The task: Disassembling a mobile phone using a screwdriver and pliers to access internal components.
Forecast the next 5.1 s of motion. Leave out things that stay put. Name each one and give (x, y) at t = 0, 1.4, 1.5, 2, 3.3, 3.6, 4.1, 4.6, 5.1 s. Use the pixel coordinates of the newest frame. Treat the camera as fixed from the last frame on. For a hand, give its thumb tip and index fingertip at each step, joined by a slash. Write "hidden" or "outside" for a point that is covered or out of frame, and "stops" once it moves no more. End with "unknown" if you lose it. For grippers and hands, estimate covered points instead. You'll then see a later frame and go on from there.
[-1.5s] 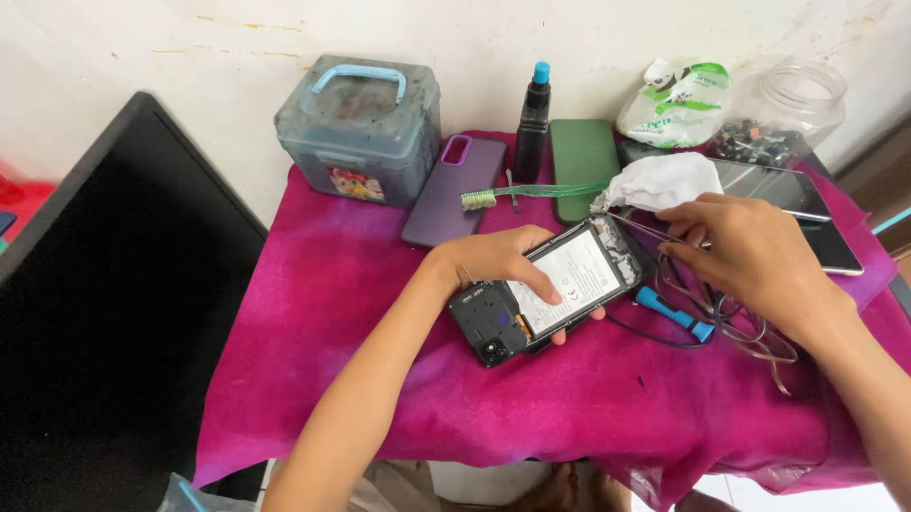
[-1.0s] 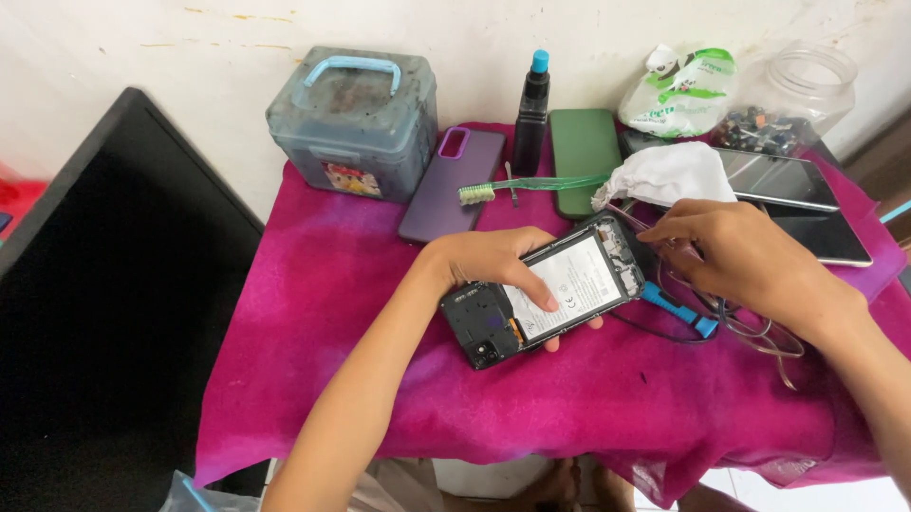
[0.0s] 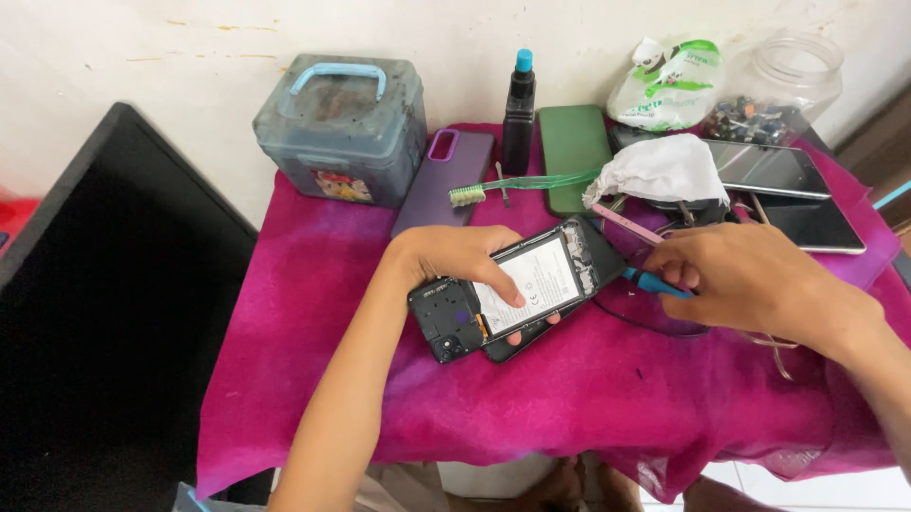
opened phone with exposed battery: (510, 292) (508, 301) (509, 300) (512, 311) (517, 299) (518, 299) (527, 270) (527, 280) (526, 279)
blue screwdriver: (669, 289) (730, 224) (729, 230) (737, 239) (770, 284) (776, 290) (775, 221) (786, 241) (760, 252)
left hand: (523, 312)/(551, 299) (524, 321)/(556, 314) (524, 322)/(555, 313) (524, 331)/(541, 321) (525, 323)/(545, 310) (532, 321)/(549, 308) (547, 291)/(576, 272) (548, 300)/(574, 287) (550, 297)/(574, 278)
right hand: (675, 298)/(652, 278) (755, 213)/(781, 197) (757, 226)/(780, 209) (747, 236)/(844, 157) (791, 297)/(852, 240) (801, 312)/(848, 258) (816, 222)/(799, 200) (892, 260)/(795, 218) (845, 280)/(761, 259)

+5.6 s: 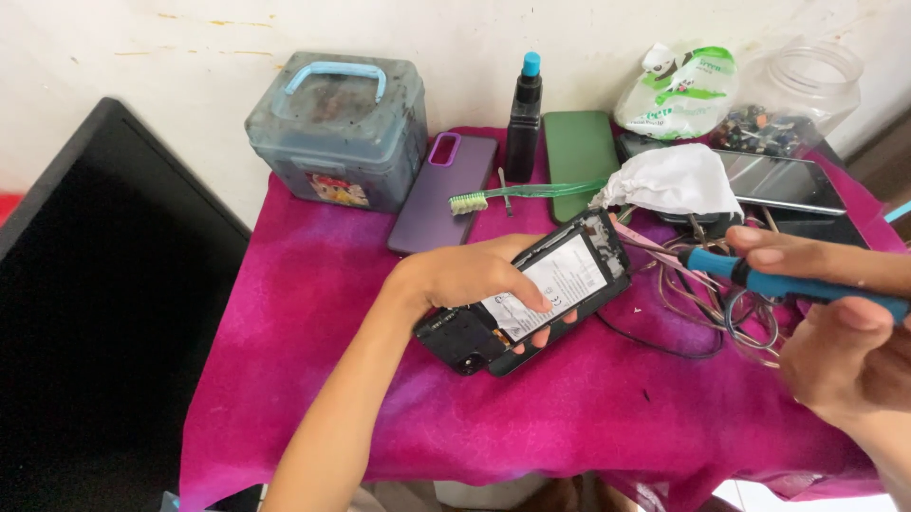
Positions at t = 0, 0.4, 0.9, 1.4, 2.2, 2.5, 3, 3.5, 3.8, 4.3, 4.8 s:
opened phone with exposed battery: (524, 293) (489, 276) (496, 282) (487, 277) (513, 250) (537, 293) (522, 291) (524, 281) (522, 280) (527, 286) (526, 287)
blue screwdriver: (783, 282) (780, 219) (667, 305) (688, 270) (695, 249) (797, 230) (779, 142) (728, 229) (739, 261) (729, 277) (726, 276)
black phone back cover: (549, 310) (549, 310) (549, 310) (544, 306) (564, 325) stops
left hand: (551, 312)/(573, 287) (514, 289)/(527, 273) (520, 288)/(537, 275) (510, 277)/(533, 238) (542, 262)/(568, 234) (564, 303)/(599, 303) (557, 287)/(570, 313) (563, 287)/(580, 293) (562, 285)/(573, 293) (565, 293)/(579, 288) (569, 293)/(577, 287)
right hand: (878, 314)/(767, 273) (745, 235)/(748, 187) (651, 332)/(672, 321) (691, 282)/(678, 252) (647, 268)/(718, 273) (802, 162)/(751, 206) (828, 161)/(819, 129) (740, 247)/(728, 206) (719, 265)/(722, 251) (706, 281)/(703, 272) (715, 297)/(708, 271)

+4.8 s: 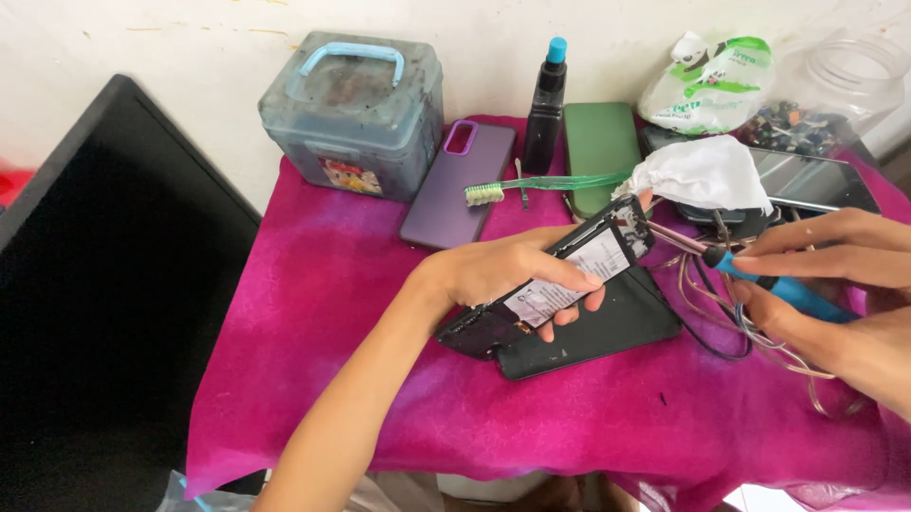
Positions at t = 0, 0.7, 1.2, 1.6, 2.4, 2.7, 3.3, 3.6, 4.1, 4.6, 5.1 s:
opened phone with exposed battery: (549, 282) (550, 283) (558, 283) (557, 287) (557, 284) (559, 283) (565, 283) stops
blue screwdriver: (762, 279) (763, 288) (728, 272) (739, 288) (735, 277) (757, 296) (765, 288) (749, 284) (774, 298) stops
left hand: (595, 290)/(602, 283) (605, 290)/(610, 278) (604, 295)/(658, 193) (600, 298)/(660, 192) (592, 297)/(658, 173) (600, 293)/(657, 165) (600, 297)/(658, 172) (607, 298)/(660, 169) (605, 304)/(663, 179) stops
right hand: (748, 300)/(741, 272) (734, 281)/(732, 271) (739, 264)/(775, 356) (717, 295)/(736, 270) (713, 283)/(739, 245) (745, 313)/(740, 247) (738, 299)/(764, 274) (771, 306)/(747, 255) (729, 309)/(787, 216) (716, 311)/(779, 242) (730, 297)/(765, 268)

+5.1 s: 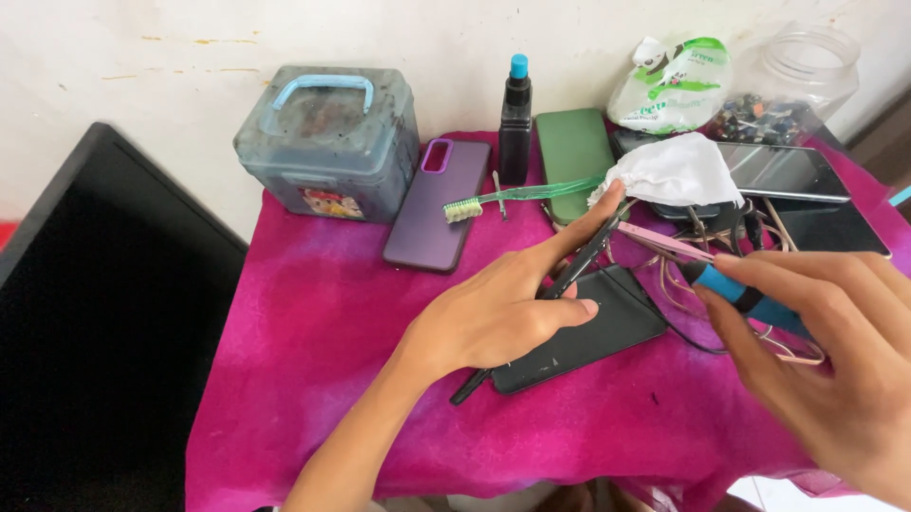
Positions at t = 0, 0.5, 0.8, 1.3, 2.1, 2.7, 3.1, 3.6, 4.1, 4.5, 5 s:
left hand: (581, 310)/(625, 183) (585, 310)/(628, 187) (587, 311)/(626, 187) (589, 312)/(626, 189) (593, 316)/(630, 194) stops
right hand: (702, 293)/(729, 262) (709, 303)/(736, 258) (737, 288)/(738, 234) (709, 299)/(740, 225) (703, 304)/(735, 269) (711, 306)/(737, 268) (714, 303)/(731, 267) (707, 301)/(735, 264) (709, 304)/(734, 270) stops

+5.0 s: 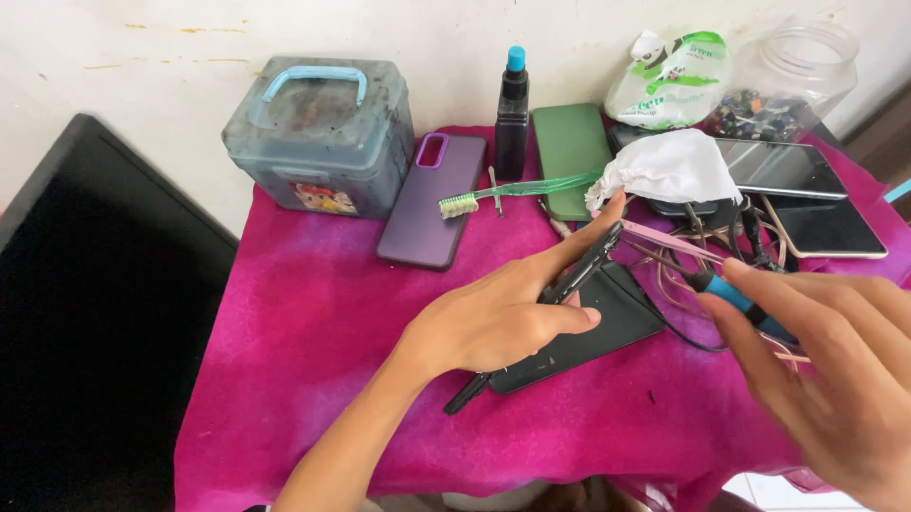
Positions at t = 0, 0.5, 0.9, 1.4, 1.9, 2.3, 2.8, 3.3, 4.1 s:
opened phone with exposed battery: (539, 309) (535, 310) (538, 322) (541, 327) (540, 325) (508, 292) (524, 307) (533, 315) (530, 313)
blue screwdriver: (733, 299) (727, 294) (726, 289) (728, 290) (736, 285) (712, 314) (696, 337) (686, 337) (701, 334)
left hand: (587, 318)/(627, 197) (589, 311)/(618, 197) (594, 309)/(593, 298) (596, 305)/(584, 334) (595, 304)/(583, 329) (554, 262)/(573, 282) (572, 283)/(576, 294) (583, 293)/(595, 290) (580, 293)/(589, 291)
right hand: (703, 303)/(735, 271) (699, 291)/(712, 268) (692, 293)/(708, 263) (695, 293)/(709, 265) (700, 284)/(717, 260) (678, 316)/(690, 294) (671, 340)/(677, 320) (667, 342)/(672, 319) (674, 335)/(686, 321)

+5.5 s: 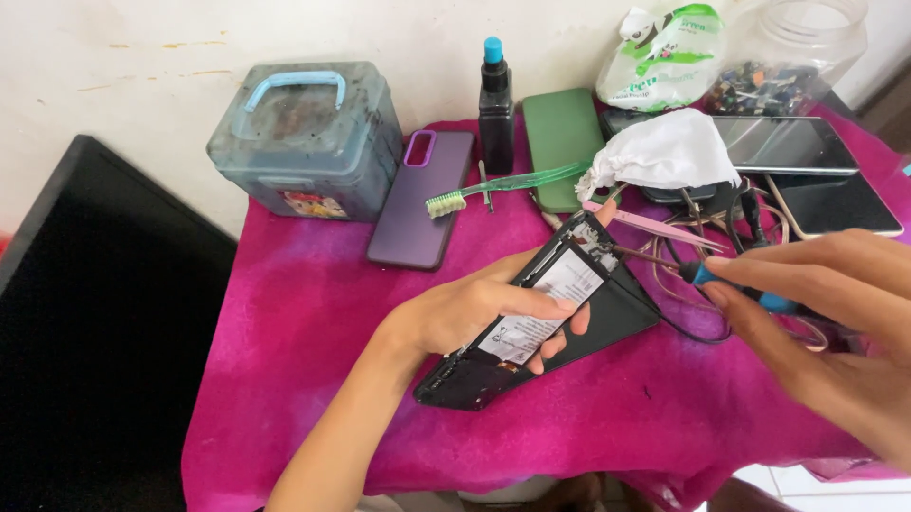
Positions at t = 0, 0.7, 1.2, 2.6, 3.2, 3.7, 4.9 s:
blue screwdriver: (740, 287) (728, 295) (729, 298) (692, 292) (703, 296) (701, 299) (756, 306)
left hand: (573, 314)/(581, 329) (569, 314)/(578, 325) (574, 317)/(583, 320) (578, 310)/(607, 199) (578, 313)/(611, 201) stops
right hand: (713, 294)/(705, 264) (704, 298)/(698, 275) (700, 300)/(699, 279) (674, 298)/(682, 271) (684, 302)/(693, 274) (672, 305)/(700, 288) (726, 330)/(719, 241)

